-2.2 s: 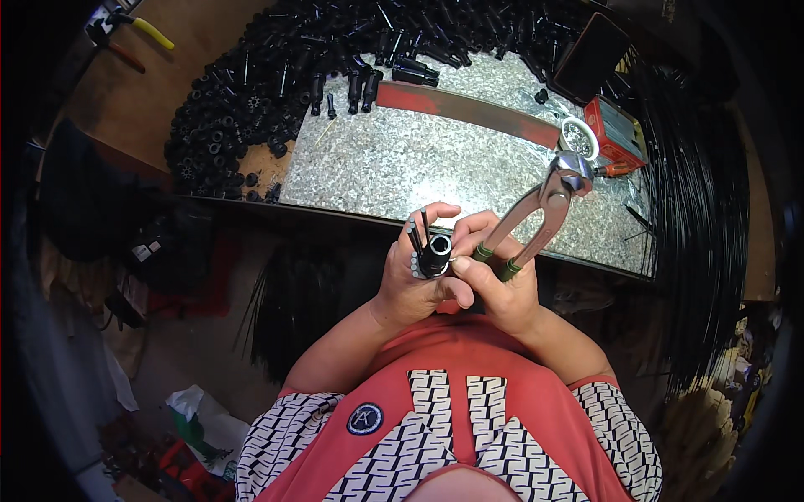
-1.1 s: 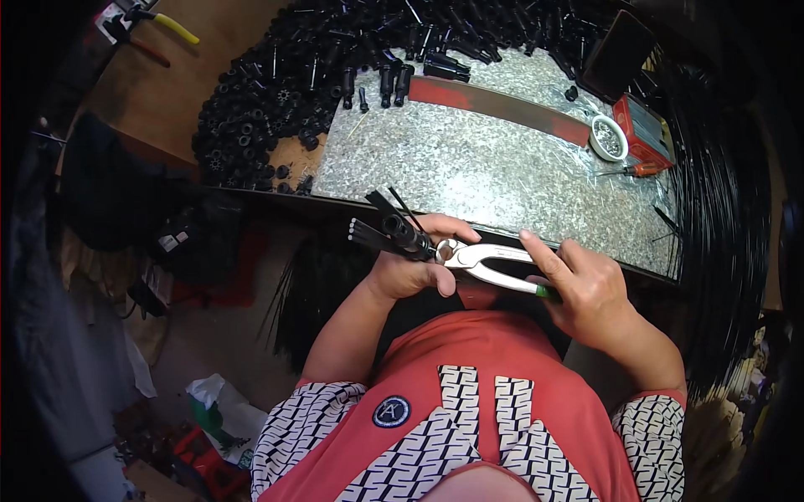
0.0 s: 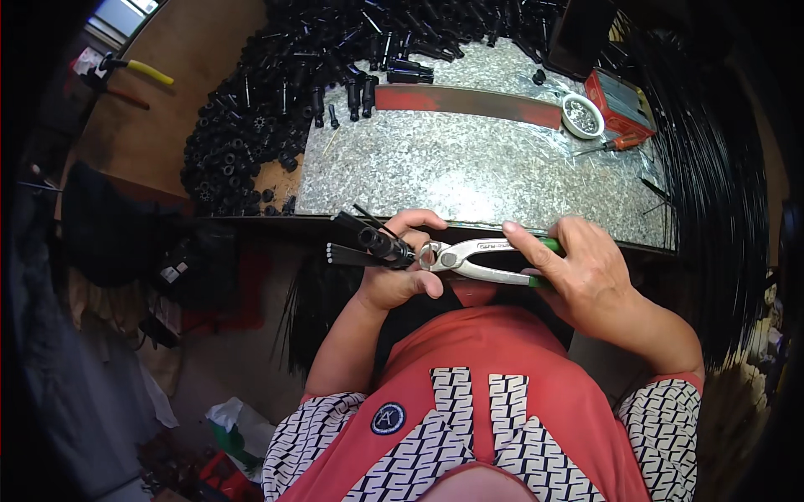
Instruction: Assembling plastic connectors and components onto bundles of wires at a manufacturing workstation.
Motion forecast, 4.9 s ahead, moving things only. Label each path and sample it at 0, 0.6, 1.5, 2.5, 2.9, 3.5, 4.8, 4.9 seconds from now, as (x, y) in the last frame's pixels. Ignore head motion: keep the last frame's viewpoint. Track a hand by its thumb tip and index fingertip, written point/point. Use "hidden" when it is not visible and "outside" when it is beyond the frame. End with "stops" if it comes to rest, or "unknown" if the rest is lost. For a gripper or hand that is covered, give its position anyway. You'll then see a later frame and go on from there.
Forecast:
green-handled pincers: (487, 260) (487, 266) (577, 189) stops
bundle of black ribs with connector: (374, 245) (375, 243) (451, 254) (505, 250) (508, 289) (499, 191) (470, 190) (471, 190)
left hand: (437, 299)/(438, 223) (452, 266)/(439, 234) (256, 232)/(330, 189) (552, 231)/(538, 180) (572, 240)/(567, 218) (330, 137)/(309, 103) (386, 97)/(389, 49) (392, 106)/(394, 50)
right hand: (544, 272)/(511, 221) (534, 282)/(505, 234) (529, 314)/(531, 226) (466, 299)/(469, 276) (531, 279)/(541, 228) (498, 165)/(492, 150) (448, 133)/(462, 140) (447, 134)/(460, 140)

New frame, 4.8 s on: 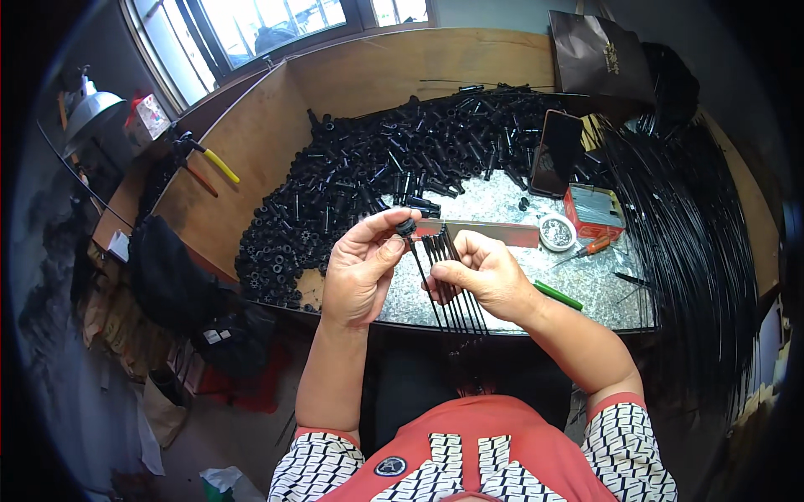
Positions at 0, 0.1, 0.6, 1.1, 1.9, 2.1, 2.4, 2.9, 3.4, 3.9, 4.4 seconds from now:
bundle of black ribs with connector: (452, 301) (453, 301) (453, 303) (452, 302) (446, 311) (446, 314) (442, 321) (447, 304) (423, 312) (420, 312) (403, 303)
round black plastic cap: (406, 227) (409, 227) (424, 231) (426, 232) (414, 251) (411, 251) (407, 266) (414, 238) (404, 259) (404, 268) (393, 285)
left hand: (399, 241)/(402, 209) (403, 247)/(405, 209) (427, 255)/(426, 215) (426, 253)/(425, 218) (399, 270)/(405, 241) (401, 273)/(409, 238) (390, 277)/(405, 252) (432, 257)/(417, 221) (414, 273)/(409, 240) (414, 276)/(410, 255) (413, 279)/(399, 269)
right hand: (438, 264)/(448, 268) (437, 265)/(447, 268) (432, 269)/(441, 271) (433, 267)/(433, 271) (423, 282)/(419, 287) (424, 284)/(419, 290) (423, 297)/(422, 299) (425, 278)/(450, 279) (422, 285)/(435, 289) (413, 290)/(428, 291) (459, 320)/(472, 306)

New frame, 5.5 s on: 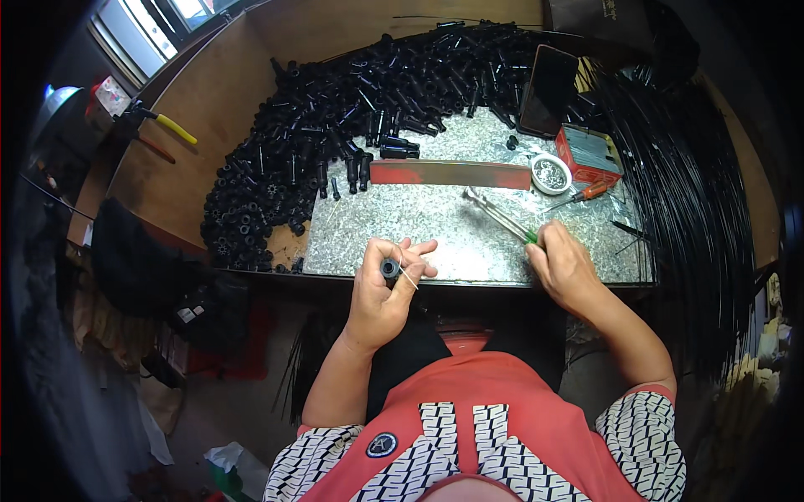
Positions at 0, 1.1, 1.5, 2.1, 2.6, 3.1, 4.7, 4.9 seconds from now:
green-handled pincers: (510, 223) (507, 241) (497, 246) (486, 270) (496, 332) (485, 329) (487, 283) (533, 184)
bundle of black ribs with connector: (397, 279) (399, 283) (412, 283) (401, 285) (412, 307) (412, 299) (419, 293) (419, 300)
round black plastic cap: (389, 269) (392, 275) (407, 277) (396, 280) (409, 304) (409, 296) (418, 288) (418, 296)
left hand: (417, 262)/(403, 262) (457, 292)/(407, 245) (471, 298)/(421, 242) (457, 300)/(417, 255) (448, 345)/(435, 296) (443, 349)/(439, 297) (471, 308)/(441, 263) (472, 319)/(438, 263)
right hand: (530, 250)/(544, 247) (550, 237)/(536, 209) (538, 234)/(529, 211) (529, 272)/(544, 267) (524, 381)/(514, 353) (521, 362)/(519, 344) (516, 298)/(532, 290) (560, 204)/(564, 200)

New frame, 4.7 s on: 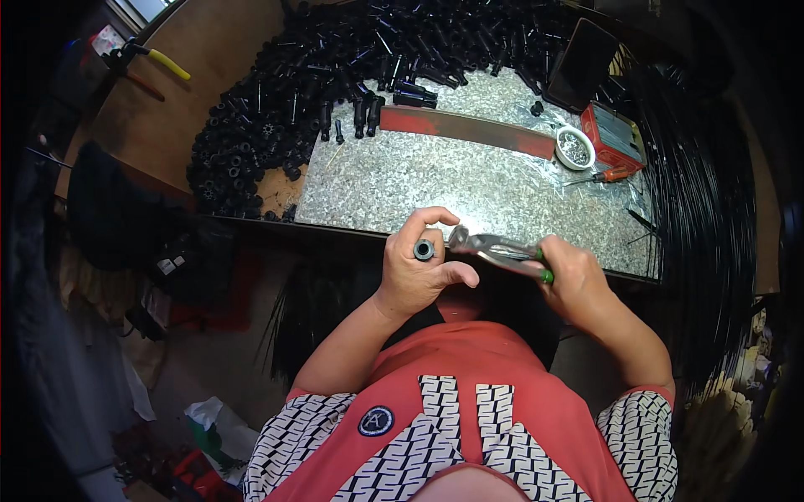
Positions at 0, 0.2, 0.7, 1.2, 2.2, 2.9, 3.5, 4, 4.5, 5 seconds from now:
green-handled pincers: (505, 254) (561, 155) (539, 130) (553, 113) (545, 220) (529, 232) (520, 228) (509, 237) (504, 271) (506, 261)
bundle of black ribs with connector: (425, 255) (424, 263) (432, 281) (437, 273) (446, 260) (444, 260) (433, 263) (434, 263) (434, 273) (427, 267)
round black plastic cap: (423, 250) (423, 259) (431, 277) (436, 269) (447, 256) (444, 257) (432, 259) (434, 258) (432, 270) (427, 263)
left hand: (481, 278)/(451, 224) (481, 291)/(448, 224) (489, 316)/(456, 236) (496, 304)/(455, 222) (500, 300)/(452, 206) (496, 286)/(448, 207) (484, 287)/(439, 208) (484, 289)/(440, 206) (483, 289)/(439, 216) (473, 301)/(432, 209)
right hand: (525, 272)/(542, 266) (583, 181)/(587, 178) (576, 151)/(576, 147) (555, 155)/(559, 156) (467, 264)/(470, 256) (460, 262)/(464, 259) (456, 263)/(456, 259) (454, 264)/(456, 259) (450, 281)/(454, 270) (445, 270)/(448, 262)

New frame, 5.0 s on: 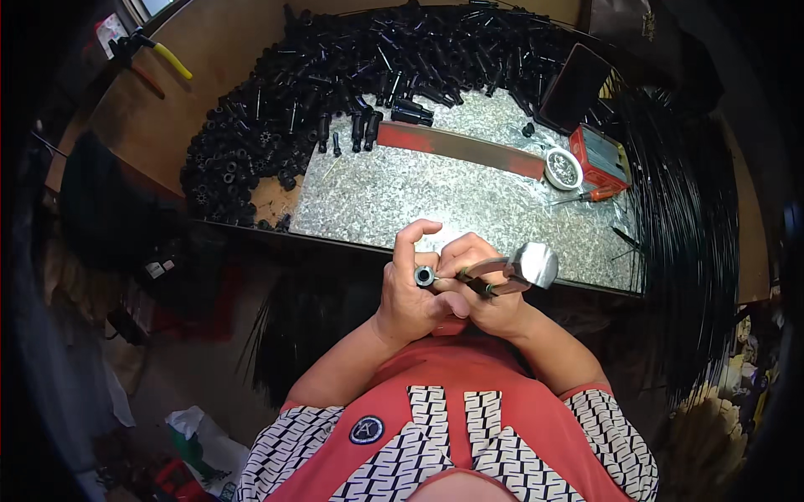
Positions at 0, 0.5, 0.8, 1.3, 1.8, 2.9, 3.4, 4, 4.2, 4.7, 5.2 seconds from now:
green-handled pincers: (500, 275) (452, 251) (461, 283) (473, 276) (472, 279) (471, 291) (468, 291) (511, 213) (504, 213) (515, 222) (515, 222)
bundle of black ribs with connector: (425, 280) (375, 262) (393, 265) (405, 267) (404, 266) (402, 272) (407, 270) (203, 343) hidden hidden hidden
round black plastic cap: (425, 276) (371, 257) (389, 260) (403, 265) (401, 262) (399, 267) (404, 265) hidden hidden hidden hidden
left hand: (469, 313)/(429, 223) (423, 297)/(384, 208) (454, 302)/(406, 221) (467, 296)/(424, 227) (466, 288)/(416, 223) (460, 311)/(415, 223) (453, 279)/(427, 225) unknown
right hand: (441, 283)/(444, 275) (470, 300)/(465, 250) (505, 306)/(482, 257) (521, 280)/(500, 250) (523, 287)/(498, 251) (523, 302)/(504, 264) (523, 309)/(500, 268) (524, 247)/(535, 199) (526, 250)/(533, 209) (624, 231)/(641, 206) (676, 223)/(681, 215)

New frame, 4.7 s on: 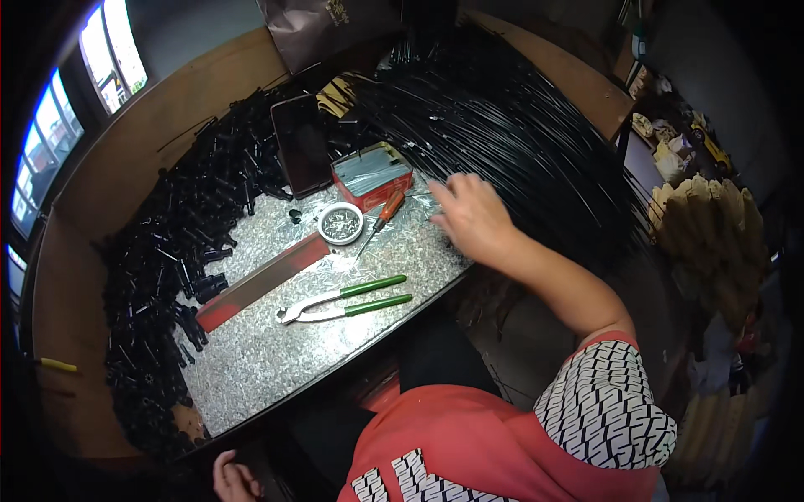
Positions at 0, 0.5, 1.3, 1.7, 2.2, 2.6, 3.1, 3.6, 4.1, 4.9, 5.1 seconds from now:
bunch of loose black ribs: hidden hidden hidden hidden (469, 152) (476, 121) (486, 97) (503, 57) (531, 61) (478, 22) (406, 45)
left hand: (220, 460)/(227, 449) (286, 432)/(261, 423) (299, 432)/(271, 412) (301, 433)/(273, 413) (301, 434)/(273, 414) (300, 436)/(273, 417) (299, 436)/(271, 418) (298, 434)/(271, 415) (296, 437)/(268, 416) (302, 434)/(277, 410) (268, 399)/(209, 354)
right hand: (443, 217)/(439, 182) (498, 148)/(497, 137) (478, 144)/(492, 130) (446, 190)/(467, 166) (472, 160)/(478, 156) (489, 130)/(490, 129) (488, 105)/(502, 110) (492, 67)/(511, 69) (531, 62)/(542, 59) (505, 37)/(516, 37) (441, 59)/(462, 55)

